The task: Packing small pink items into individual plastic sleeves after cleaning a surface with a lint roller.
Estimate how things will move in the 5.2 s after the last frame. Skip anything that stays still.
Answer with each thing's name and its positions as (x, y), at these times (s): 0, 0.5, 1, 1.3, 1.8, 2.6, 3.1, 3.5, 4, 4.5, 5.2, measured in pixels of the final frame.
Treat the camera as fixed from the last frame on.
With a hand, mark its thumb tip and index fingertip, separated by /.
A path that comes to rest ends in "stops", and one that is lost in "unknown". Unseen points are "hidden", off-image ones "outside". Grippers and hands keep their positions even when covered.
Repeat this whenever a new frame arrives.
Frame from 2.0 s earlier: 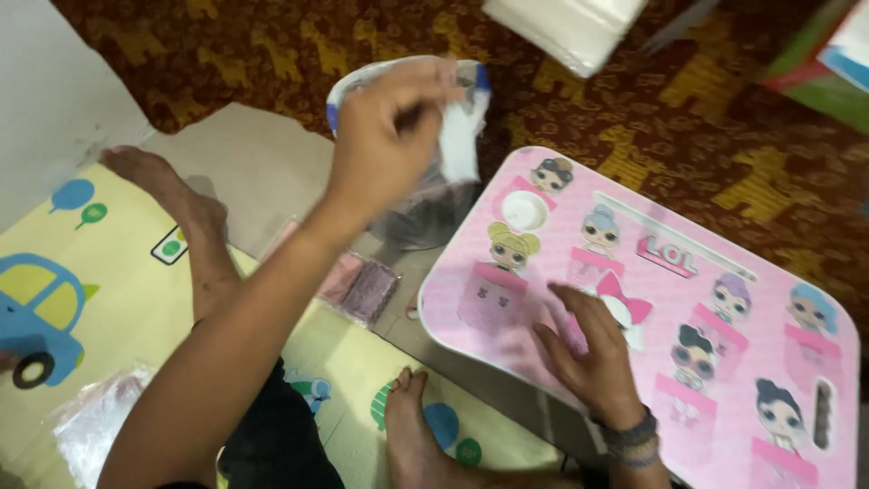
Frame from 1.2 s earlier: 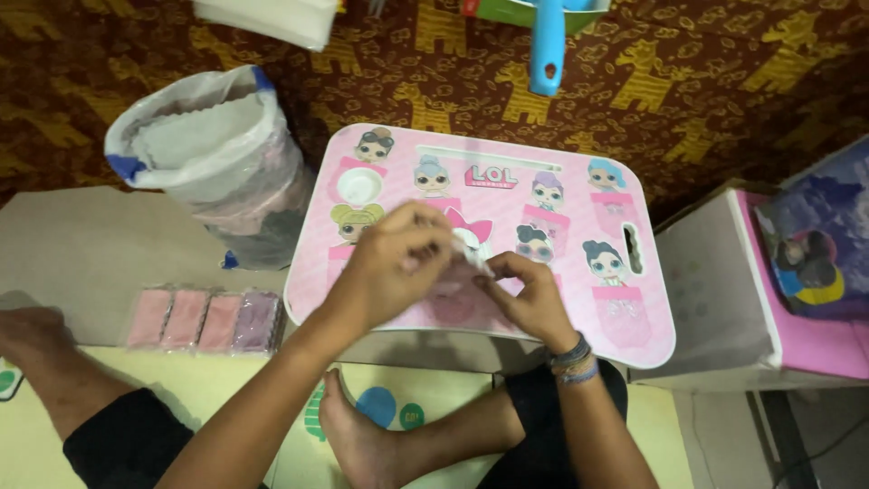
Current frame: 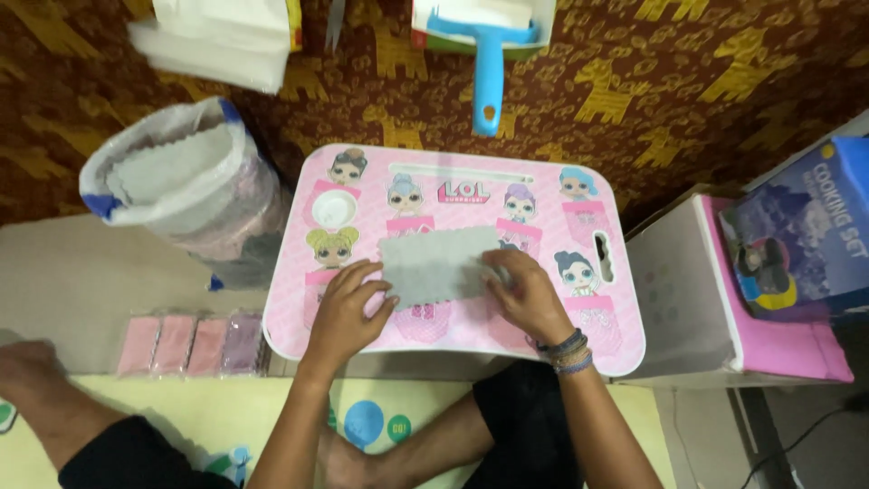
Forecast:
blue lint roller: (489, 49) (485, 56) (543, 52) (546, 253) (499, 301) (496, 285) (470, 287) (450, 240) (472, 301) (416, 247) (422, 301)
left hand: (393, 300)/(389, 290) (388, 295)/(386, 287) (385, 297)/(382, 288) (392, 302)/(386, 298) (395, 321)/(389, 307) (392, 319)/(386, 314) (390, 322)/(385, 320) (390, 321)/(384, 319) (372, 414)/(319, 391) (84, 298)/(49, 279) (331, 324)/(338, 334)
right hand: (486, 278)/(484, 264) (512, 50)/(469, 75) (539, 124)/(529, 89) (547, 299)/(568, 258) (504, 332)/(507, 309) (500, 316)/(503, 292) (473, 318)/(476, 294) (452, 265)/(457, 245) (478, 335)/(482, 308) (413, 277)/(414, 256) (429, 338)/(428, 311)

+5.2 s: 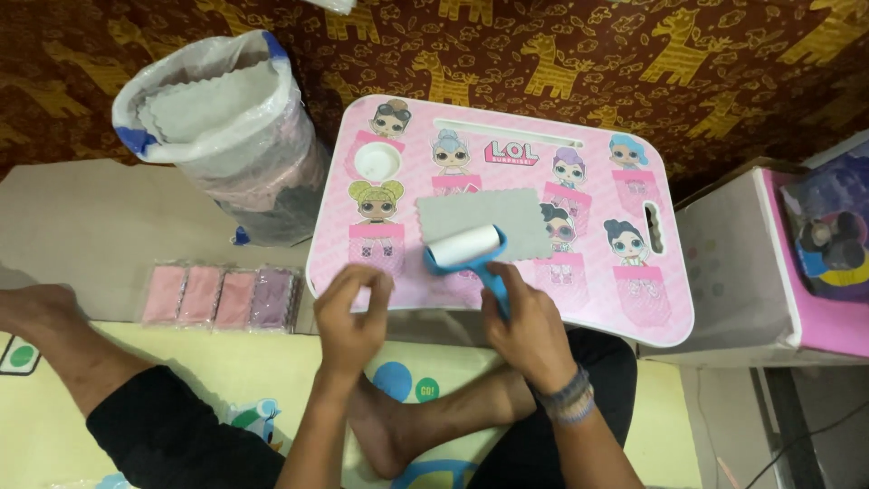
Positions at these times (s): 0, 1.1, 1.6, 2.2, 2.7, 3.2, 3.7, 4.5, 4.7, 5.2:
blue lint roller: (474, 262) (471, 262) (445, 215) (495, 254) (481, 218) (524, 257) (504, 208) (531, 196) (532, 194) (562, 277)
left hand: (389, 276)/(394, 288) (389, 247)/(386, 235) (389, 246)/(384, 233) (425, 269)/(397, 230) stops
right hand: (486, 297)/(484, 271) (485, 295)/(483, 269) (453, 240)/(455, 220) (506, 286)/(507, 261) (490, 247)/(492, 224) (537, 287)/(537, 264) (511, 233)/(515, 213) (534, 217)/(538, 201) (538, 217)/(541, 200) (584, 311)/(576, 280)

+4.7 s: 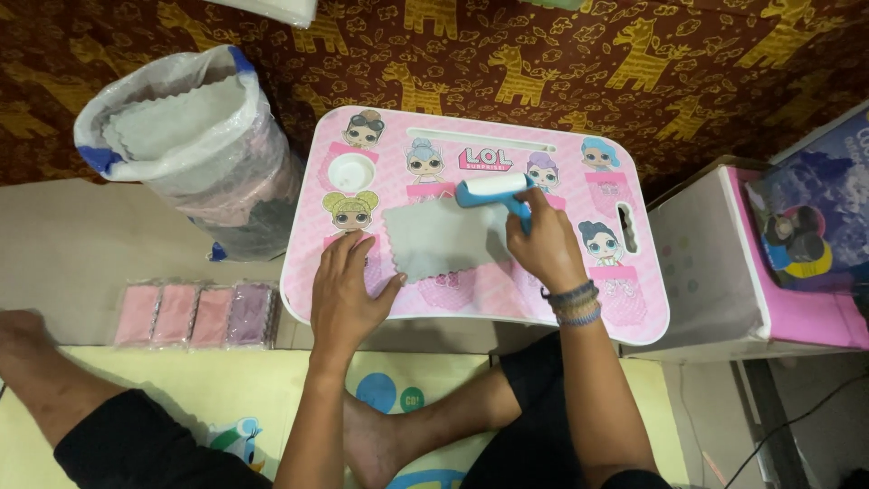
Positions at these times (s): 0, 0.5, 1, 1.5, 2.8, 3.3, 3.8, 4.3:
grey and pink scalloped cloth: (445, 236) (445, 236) (445, 236) (445, 236) (491, 274) (487, 249) (480, 239) (475, 247)
blue lint roller: (504, 197) (537, 278) (655, 173) outside (558, 19) stops
left hand: (401, 278)/(373, 241) (399, 279)/(370, 244) (392, 273)/(370, 243) (387, 270)/(367, 247) (455, 340)/(472, 294) (459, 253)/(452, 252) (453, 257)/(442, 223) (443, 257)/(441, 235)
right hand: (509, 220)/(512, 203) (558, 312)/(550, 281) (643, 199)/(629, 183) (550, 6)/outside (528, 318)/(528, 289) (514, 286)/(529, 286) (511, 250)/(511, 252) (503, 263)/(510, 257)

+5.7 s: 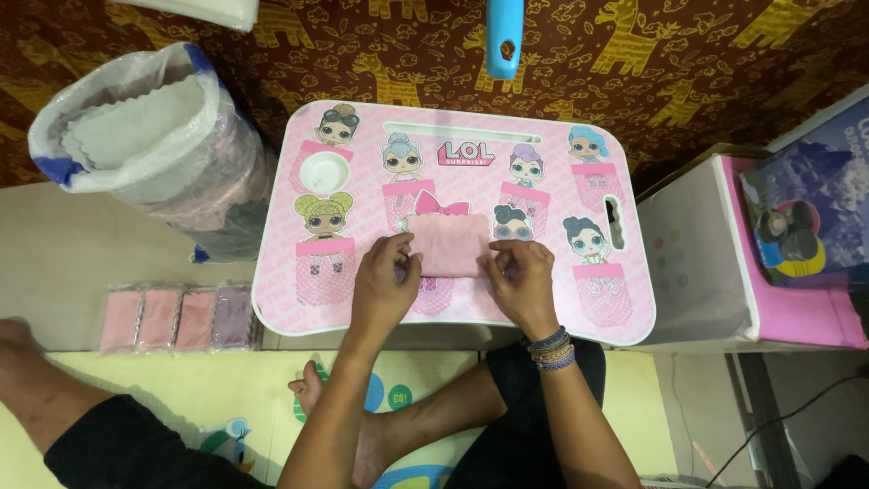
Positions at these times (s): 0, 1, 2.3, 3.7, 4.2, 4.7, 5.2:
blue lint roller: (505, 30) (505, 30) (505, 30) (464, 240) (464, 296) (474, 311) (470, 237)
left hand: (417, 260)/(412, 238) (411, 260)/(415, 240) (408, 260)/(397, 257) (396, 254)/(395, 248) stops
right hand: (485, 260)/(490, 251) (482, 263)/(469, 250) (499, 153)/(480, 138) (450, 268)/(452, 258) (455, 340)/(458, 321) (469, 360)/(470, 342) (452, 260)/(454, 250)

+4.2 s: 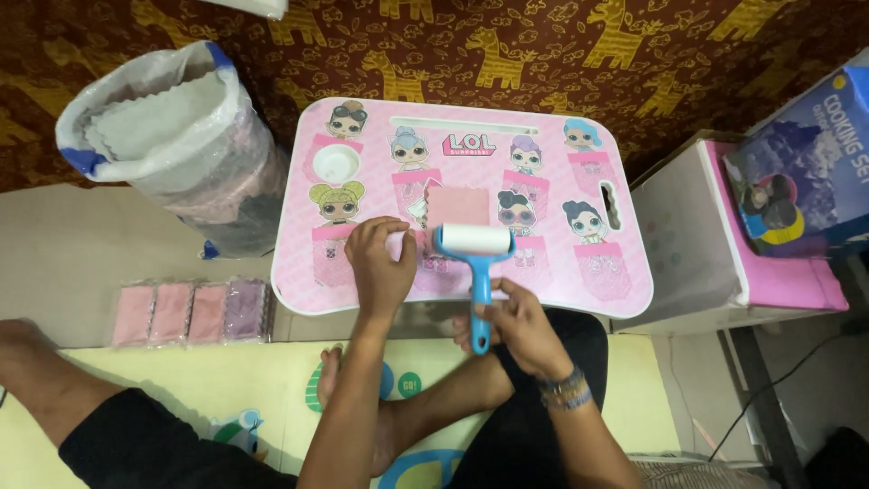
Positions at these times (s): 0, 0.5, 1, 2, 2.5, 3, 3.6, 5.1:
blue lint roller: (478, 266) (489, 279) (483, 210) (461, 271) (462, 286) (463, 294) (482, 236) (453, 287)
left hand: (408, 234)/(408, 230) (407, 235)/(406, 230) (408, 235)/(408, 231) (398, 229)/(393, 220) (399, 230)/(392, 219) (399, 230)/(393, 220) (421, 239)/(409, 221) (395, 225)/(388, 213)
right hand: (470, 308)/(471, 293) (485, 326)/(484, 311) (466, 232)/(466, 225) (450, 319)/(449, 299) (453, 332)/(456, 322) (461, 343)/(461, 330) (469, 270)/(467, 259) (445, 333)/(445, 323)

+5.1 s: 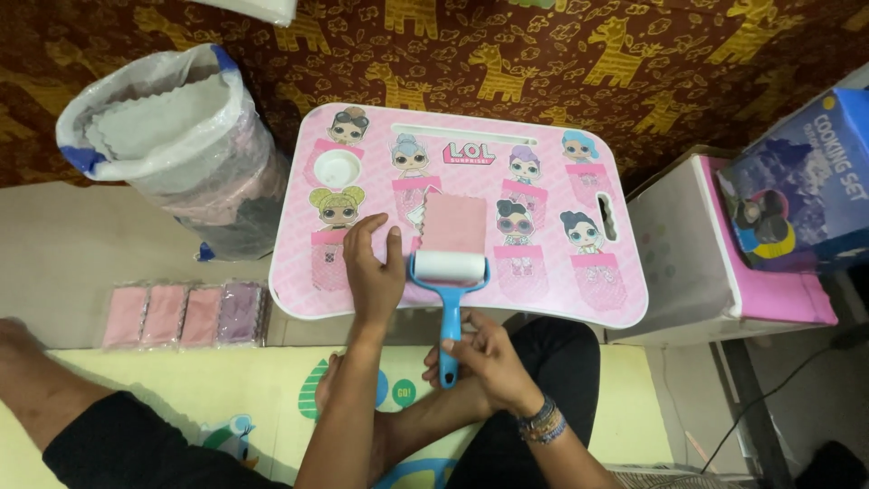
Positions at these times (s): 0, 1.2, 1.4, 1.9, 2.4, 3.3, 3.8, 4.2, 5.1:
grey and pink scalloped cloth: (454, 225) (454, 225) (454, 225) (454, 225) (454, 225) (467, 273) (470, 264) (468, 263) (460, 266)
blue lint roller: (449, 295) (493, 211) (548, 193) outside outside (516, 56) stops
left hand: (394, 232)/(387, 220) (406, 242)/(394, 227) (404, 241)/(394, 227) (399, 242)/(396, 232) (401, 242)/(396, 236) (447, 318)/(446, 253) (446, 283)/(443, 238) (448, 278)/(439, 238) (427, 269)/(420, 238)
right hand: (440, 341)/(440, 331) (487, 227)/(479, 219) (545, 208)/(536, 210) (544, 31)/outside (533, 1)/(502, 30) (488, 297)/(478, 286) (492, 274)/(498, 258) (493, 269)/(500, 255) (488, 252)/(475, 252)

